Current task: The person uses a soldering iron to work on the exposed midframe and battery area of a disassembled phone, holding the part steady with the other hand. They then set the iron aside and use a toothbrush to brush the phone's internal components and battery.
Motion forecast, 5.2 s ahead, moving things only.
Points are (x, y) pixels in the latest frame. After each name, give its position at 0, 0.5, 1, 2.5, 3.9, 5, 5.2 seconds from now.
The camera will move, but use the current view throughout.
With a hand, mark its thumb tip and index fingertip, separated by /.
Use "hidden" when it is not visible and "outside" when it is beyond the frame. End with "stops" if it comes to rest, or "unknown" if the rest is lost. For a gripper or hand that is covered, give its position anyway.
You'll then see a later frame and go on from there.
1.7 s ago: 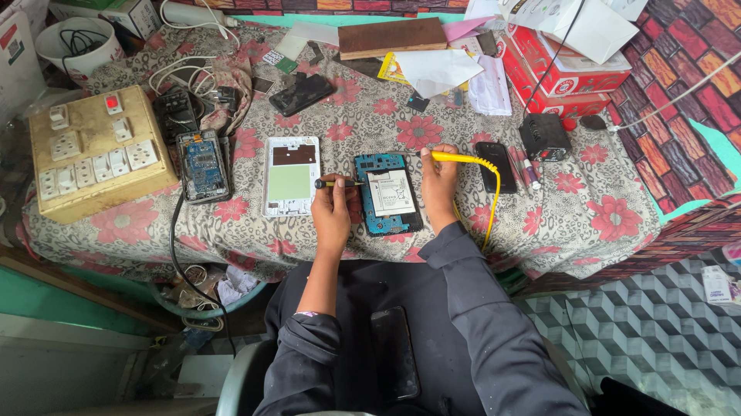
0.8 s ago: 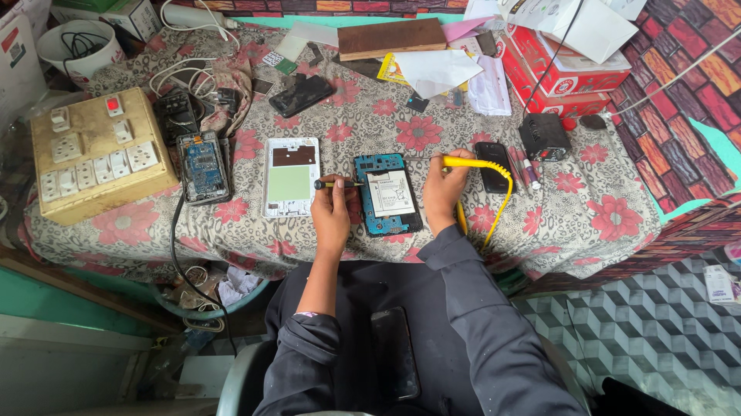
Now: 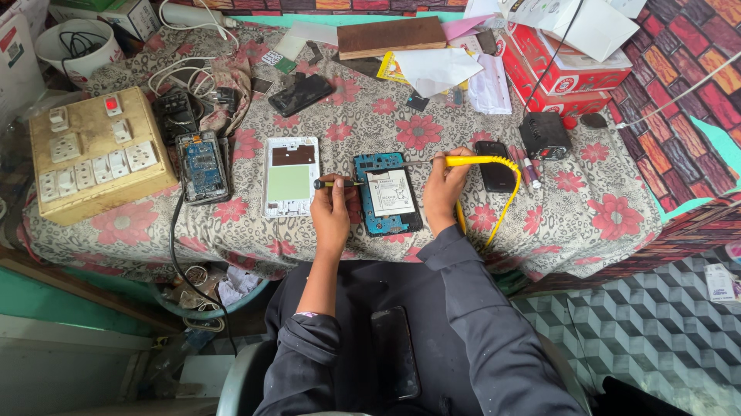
yellow soldering iron: (453, 161) (450, 159) (449, 159) (446, 157) (442, 157) stops
right hand: (440, 155)/(450, 154) (436, 154)/(446, 153) (436, 153)/(445, 151) (430, 150)/(438, 151) (425, 151)/(433, 151) (420, 153)/(427, 153) (420, 153)/(426, 153)

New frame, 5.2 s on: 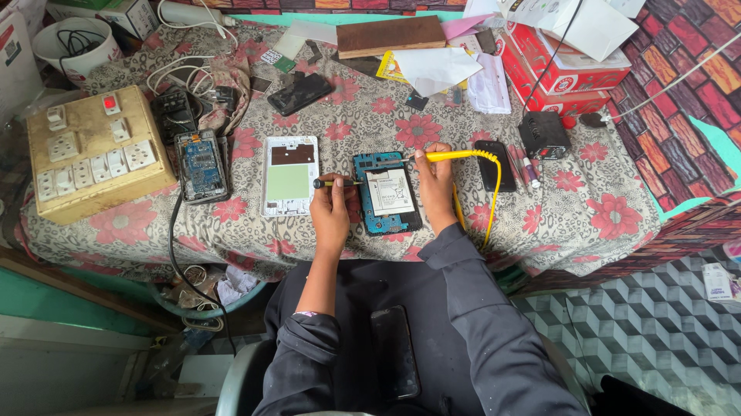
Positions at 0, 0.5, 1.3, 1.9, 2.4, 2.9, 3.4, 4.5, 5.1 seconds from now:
right hand: (419, 152)/(426, 153) (420, 152)/(427, 153) (424, 151)/(432, 152) (424, 151)/(432, 153) (422, 151)/(430, 152) (427, 150)/(435, 152) (432, 150)/(439, 153) stops

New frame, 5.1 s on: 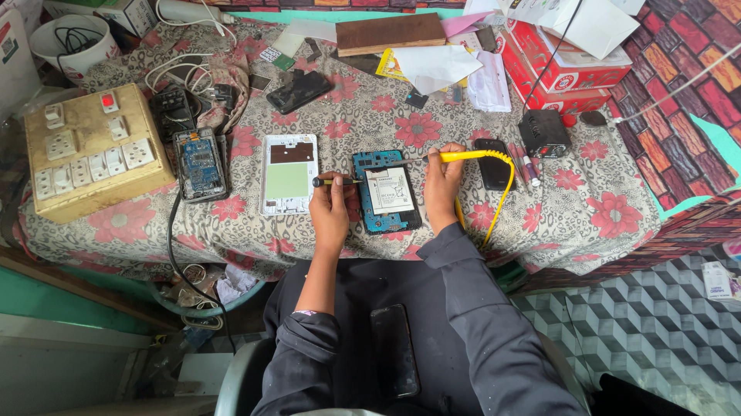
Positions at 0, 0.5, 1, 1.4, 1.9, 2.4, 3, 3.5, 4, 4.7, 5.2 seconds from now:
yellow soldering iron: (449, 157) (449, 156) (446, 155) (444, 155) (444, 156) (426, 159) stops
right hand: (432, 150)/(441, 152) (433, 148)/(442, 151) (428, 148)/(436, 150) (427, 149)/(436, 150) (427, 149)/(435, 150) (407, 159)/(410, 157) stops

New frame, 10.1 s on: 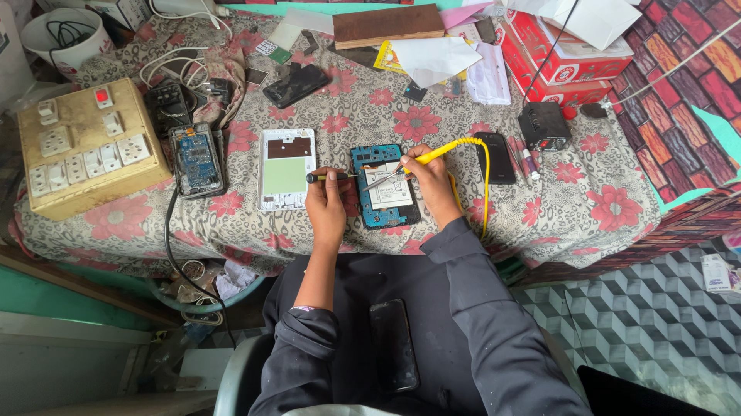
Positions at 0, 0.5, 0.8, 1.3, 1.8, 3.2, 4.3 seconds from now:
yellow soldering iron: (423, 159) (422, 160) (424, 159) (424, 159) (427, 160) (423, 163) (432, 173)
small black and yellow screwdriver: (329, 177) (329, 177) (329, 177) (330, 177) (329, 177) (328, 177) (321, 204)
left hand: (330, 174)/(338, 173) (330, 174)/(339, 175) (331, 174)/(338, 174) (331, 175)/(339, 174) (330, 174)/(339, 173) (330, 172)/(338, 172) (319, 202)/(331, 198)
right hand: (405, 158)/(406, 161) (404, 159)/(406, 162) (404, 160)/(407, 162) (405, 160)/(408, 164) (408, 162)/(411, 163) (405, 167)/(407, 170) (419, 172)/(421, 175)

